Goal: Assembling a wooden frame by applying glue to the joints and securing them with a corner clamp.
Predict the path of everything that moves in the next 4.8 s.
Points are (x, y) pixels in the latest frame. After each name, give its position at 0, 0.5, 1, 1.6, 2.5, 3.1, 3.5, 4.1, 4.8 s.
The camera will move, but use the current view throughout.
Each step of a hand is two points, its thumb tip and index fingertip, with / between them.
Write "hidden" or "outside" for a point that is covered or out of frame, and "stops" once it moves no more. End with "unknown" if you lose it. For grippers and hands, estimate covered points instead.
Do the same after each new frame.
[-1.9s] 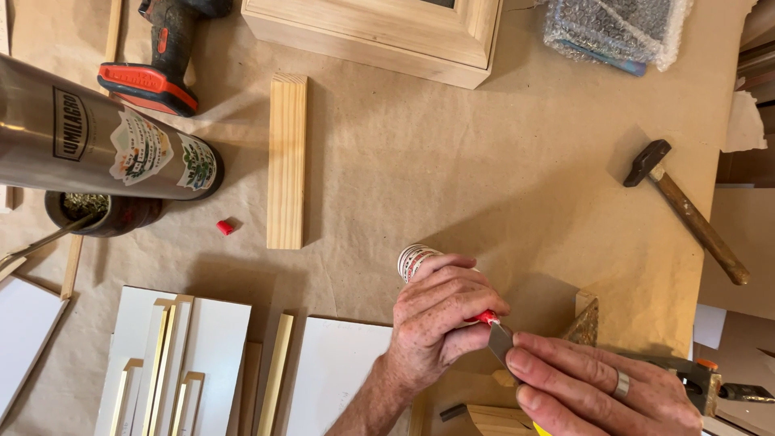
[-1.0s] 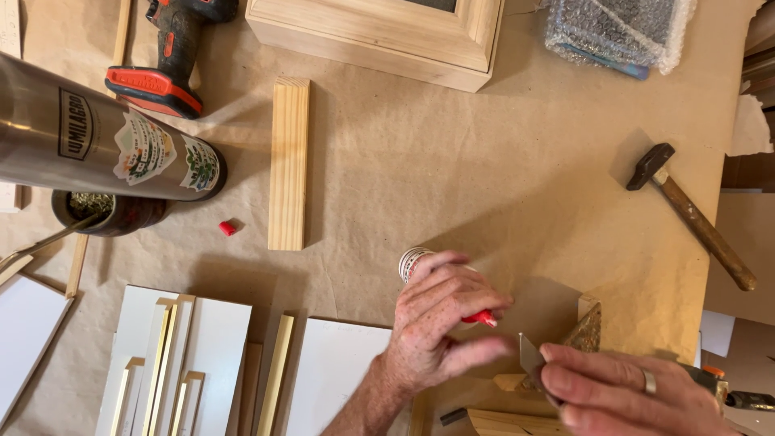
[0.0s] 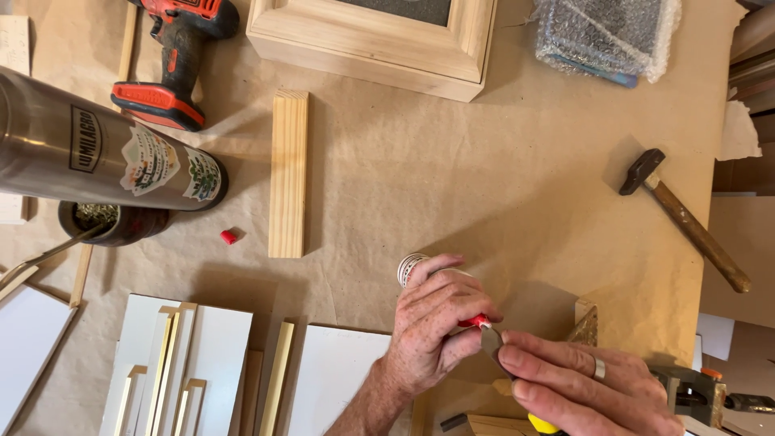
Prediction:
yellow and black utility knife: (545, 421) (538, 421) (585, 418) (591, 414) (530, 411) (545, 406) (545, 404) outside outside
white glue bottle with red nozzle: (440, 288) (438, 291) (439, 289) (438, 293) (438, 284) (440, 285) (440, 287) (467, 299) (475, 302)
left hand: (477, 333)/(493, 315) (477, 342)/(490, 317) (502, 338)/(495, 309) (484, 339)/(484, 311) (482, 327)/(492, 306) (498, 323)/(494, 311) (497, 319)/(484, 331) (501, 307)/(500, 326) (488, 298)/(485, 315)
right hand: (513, 403)/(513, 382) (520, 403)/(511, 386) (568, 420)/(550, 380) (512, 385)/(531, 375) (510, 403)/(509, 382) (524, 400)/(520, 375) (547, 426)/(542, 396) outside/(564, 424) outside/(556, 432)

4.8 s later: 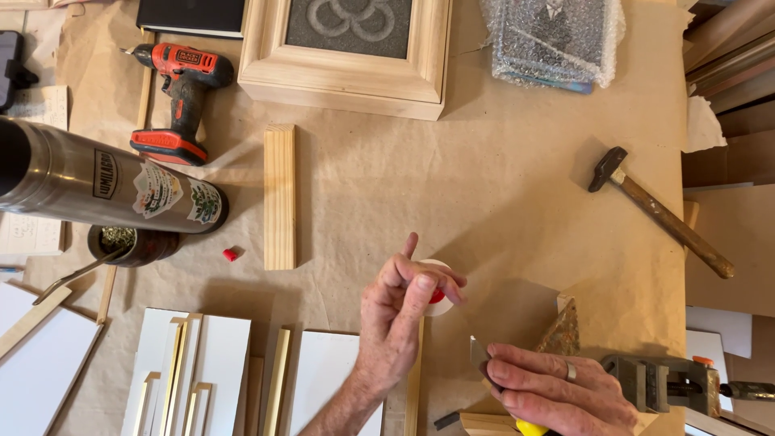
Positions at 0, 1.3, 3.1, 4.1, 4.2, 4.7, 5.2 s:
yellow and black utility knife: (530, 425) outside (592, 425) (535, 415) (518, 418) (494, 383) (521, 380)
white glue bottle with red nozzle: (429, 286) (438, 310) (438, 310) (444, 300) stops
left hand: (428, 277)/(432, 294) outside outside (479, 336)/(482, 317) (481, 341)/(484, 317) (483, 340)/(483, 322) (495, 348)/(483, 312)
right hand: (508, 419)/(500, 393) outside (515, 374)/(532, 374) (501, 404)/(505, 373) (491, 407)/(496, 369) (493, 391)/(489, 383) (520, 416)/(518, 386)

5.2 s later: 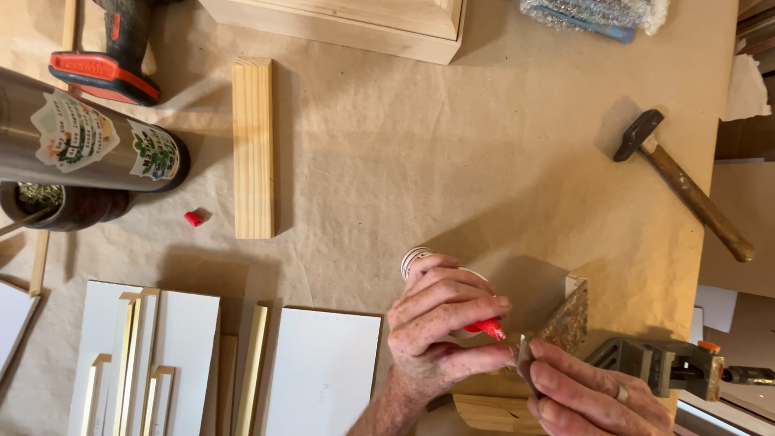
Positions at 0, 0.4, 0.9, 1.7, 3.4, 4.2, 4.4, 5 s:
yellow and black utility knife: (533, 381) (522, 383) (512, 379) (528, 382) outside (306, 407) outside outside
white glue bottle with red nozzle: (449, 291) (451, 291) (453, 292) (457, 292) (444, 310) stops
left hand: (515, 356)/(500, 308) (509, 352)/(506, 308) (507, 334)/(507, 311) (515, 344)/(514, 307) outside unknown
right hand: (528, 421)/(532, 392) outside/(533, 396) (514, 406)/(511, 390) outside/(534, 389) outside outside outside outside

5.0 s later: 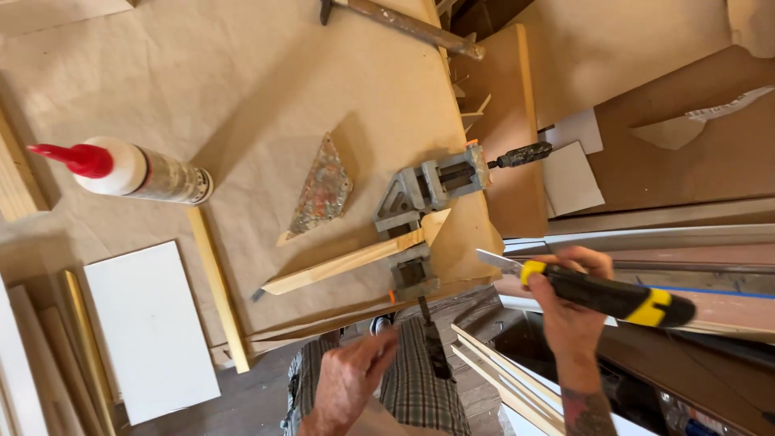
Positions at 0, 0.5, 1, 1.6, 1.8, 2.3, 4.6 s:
yellow and black utility knife: (599, 293) (488, 269) (476, 294) (484, 264) (489, 275) (494, 268) (96, 180)
left hand: (393, 349)/(395, 336) (410, 266)/(401, 238) (407, 266)/(399, 244) (409, 265)/(401, 245) (409, 266)/(401, 246) (409, 268)/(399, 244) outside
right hand: (533, 275)/(566, 259) (448, 245)/(448, 230) (450, 279)/(444, 260) (449, 248)/(441, 228) (458, 266)/(452, 242) (457, 250)/(458, 230) (114, 273)/(156, 285)

